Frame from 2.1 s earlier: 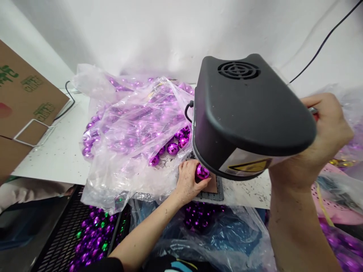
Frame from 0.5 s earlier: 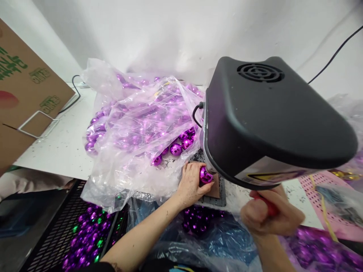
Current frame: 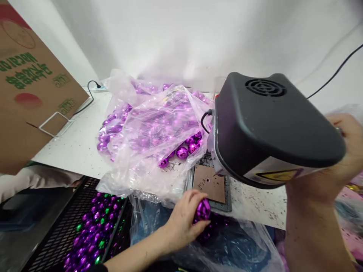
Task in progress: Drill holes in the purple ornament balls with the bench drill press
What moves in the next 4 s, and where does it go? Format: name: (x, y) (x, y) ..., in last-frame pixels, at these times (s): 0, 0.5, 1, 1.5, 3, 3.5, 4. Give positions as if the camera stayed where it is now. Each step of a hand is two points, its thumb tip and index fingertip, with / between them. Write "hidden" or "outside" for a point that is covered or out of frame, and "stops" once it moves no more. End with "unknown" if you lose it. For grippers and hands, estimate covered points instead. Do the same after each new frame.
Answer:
drill press lever with red grip: (339, 132) (337, 139) (336, 137) (336, 137) hidden hidden (315, 203)
purple ornament ball: (181, 153) (183, 153) (186, 170) (202, 180) (211, 181) stops
left hand: (209, 222)/(209, 195) (183, 157)/(186, 148) (183, 163)/(190, 160) (207, 187)/(205, 171) (217, 189)/(212, 173) stops

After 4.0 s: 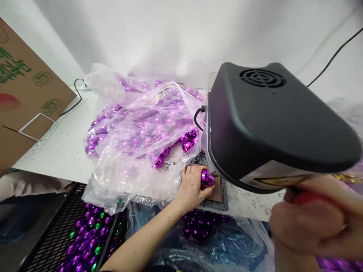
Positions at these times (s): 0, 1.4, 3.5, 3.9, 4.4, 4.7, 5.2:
drill press lever with red grip: (315, 202) (336, 127) (292, 219) (270, 211) (348, 149) (338, 124) (339, 126)
purple ornament ball: (187, 146) (182, 151) (208, 178) (208, 178) (207, 179) (203, 218) hidden
left hand: (212, 184)/(209, 171) (181, 148)/(184, 142) (213, 187)/(211, 172) (212, 186)/(211, 172) (213, 186)/(209, 169) (214, 232)/(209, 193) (163, 164)/(160, 153)
right hand: (293, 185)/(277, 179) (307, 113)/(294, 131) (270, 199)/(269, 204) (248, 197)/(248, 192) (319, 130)/(300, 137) (310, 116)/(293, 123) (307, 116)/(294, 123)

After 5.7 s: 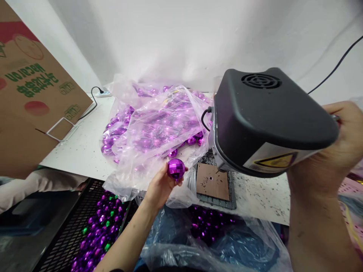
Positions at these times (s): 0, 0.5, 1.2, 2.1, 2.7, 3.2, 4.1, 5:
drill press lever with red grip: (335, 121) (337, 124) (336, 124) (305, 179) (289, 208) hidden hidden (337, 119)
purple ornament ball: (176, 169) (199, 174) (214, 177) (215, 177) (214, 177) (215, 177) (209, 203) hidden
purple ornament ball: (172, 153) (172, 153) (172, 153) (172, 153) (172, 153) (172, 153) (172, 153) (183, 159)
left hand: (168, 161)/(180, 163) (198, 169)/(199, 165) (219, 181)/(215, 169) (221, 185)/(217, 171) (221, 184)/(217, 171) (219, 182)/(217, 169) (218, 218)/(213, 190) (183, 158)/(182, 148)

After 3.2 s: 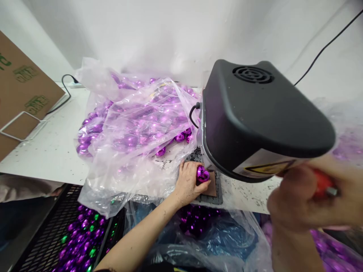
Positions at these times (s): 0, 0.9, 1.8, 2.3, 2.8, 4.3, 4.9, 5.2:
drill press lever with red grip: hidden hidden (318, 119) (317, 123) (319, 124) (281, 211) (253, 198) (305, 191)
purple ornament ball: (202, 175) (197, 202) hidden hidden hidden hidden hidden hidden
purple ornament ball: (161, 151) (161, 151) (171, 159) (190, 170) (200, 173) stops
left hand: (207, 179)/(204, 166) (205, 216)/(200, 189) (170, 157)/(170, 147) (194, 167)/(191, 164) (204, 179)/(202, 166) (210, 182)/(208, 170) (210, 181)/(206, 168) (208, 180)/(205, 167)

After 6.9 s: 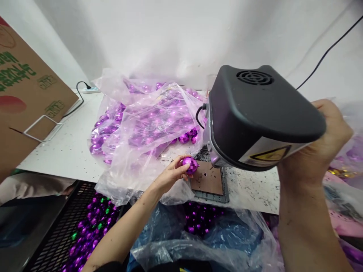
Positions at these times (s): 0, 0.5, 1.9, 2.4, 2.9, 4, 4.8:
purple ornament ball: (189, 166) (202, 173) (209, 173) (209, 173) (209, 173) hidden hidden
purple ornament ball: (184, 138) (184, 138) (184, 138) (184, 138) (184, 138) (187, 148) (204, 169)
left hand: (192, 165)/(193, 158) (207, 177)/(206, 165) (216, 180)/(210, 169) (214, 180)/(210, 169) (213, 179)/(209, 167) (192, 150)/(190, 141) (208, 174)/(204, 164)

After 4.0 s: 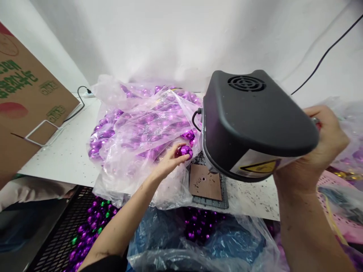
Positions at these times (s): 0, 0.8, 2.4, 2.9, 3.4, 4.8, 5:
drill press lever with red grip: (316, 124) (313, 128) (280, 209) (269, 209) hidden hidden (315, 125)
purple ornament ball: (185, 153) (202, 173) (207, 177) (207, 177) (206, 179) hidden hidden
purple ornament ball: hidden (172, 152) (172, 152) (172, 152) (172, 152) (193, 174) (195, 172)
left hand: (189, 155)/(188, 144) (206, 179)/(203, 168) (214, 186)/(211, 171) (214, 185)/(210, 171) (211, 186)/(208, 171) (199, 176)/(195, 164) (200, 175)/(197, 164)
right hand: (289, 114)/(279, 122) (281, 113)/(279, 121) (262, 188)/(262, 191) (246, 187)/(249, 192) unknown

